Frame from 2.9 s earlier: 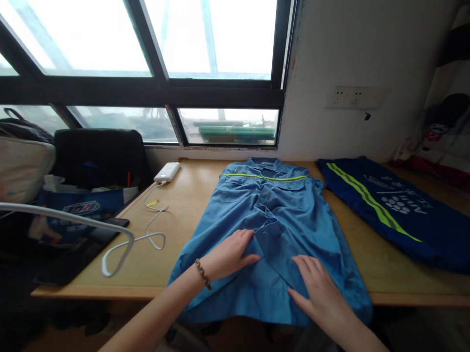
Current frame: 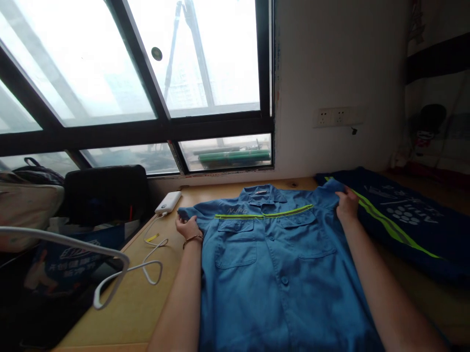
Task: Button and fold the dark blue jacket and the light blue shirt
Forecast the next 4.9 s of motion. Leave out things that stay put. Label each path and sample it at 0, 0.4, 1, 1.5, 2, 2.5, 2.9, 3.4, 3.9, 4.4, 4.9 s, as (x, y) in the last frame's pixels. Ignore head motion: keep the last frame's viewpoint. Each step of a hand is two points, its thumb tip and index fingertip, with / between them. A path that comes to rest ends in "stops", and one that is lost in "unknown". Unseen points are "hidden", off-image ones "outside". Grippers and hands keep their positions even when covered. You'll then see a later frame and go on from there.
left hand: (195, 215)/(182, 211) (192, 216)/(188, 213) (176, 211)/(189, 202) (232, 211)/(233, 205) (233, 211)/(227, 208) (216, 222)/(210, 224) (208, 243)/(210, 232) (220, 247)/(227, 235) (253, 222)/(249, 212) (259, 216)/(257, 209) (227, 204)/(225, 202)

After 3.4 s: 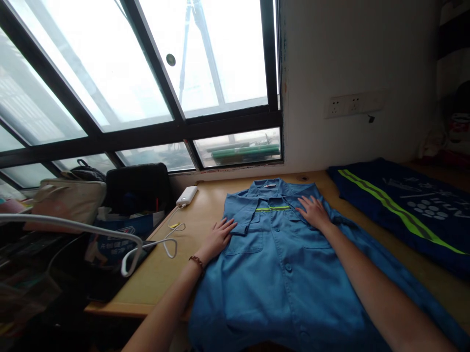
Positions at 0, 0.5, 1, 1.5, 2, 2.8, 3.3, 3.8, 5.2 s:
light blue shirt: (285, 251) (284, 252) (287, 254) (285, 253) (283, 227) (290, 240) (286, 244) (285, 248) (284, 251)
left hand: (230, 234)/(237, 223) (261, 212)/(258, 203) (266, 207)/(265, 201) (237, 196)/(235, 194) (234, 154)/(233, 153) (220, 234)/(232, 223) (203, 267)/(215, 259) (203, 274)/(212, 266) (197, 269)/(190, 253)
right hand: (297, 209)/(298, 200) (291, 217)/(291, 207) (300, 211)/(301, 205) (314, 188)/(319, 187) (319, 137)/(321, 137) (351, 230)/(333, 220) (386, 275)/(359, 266) (382, 290)/(364, 275) (387, 291)/(389, 277)

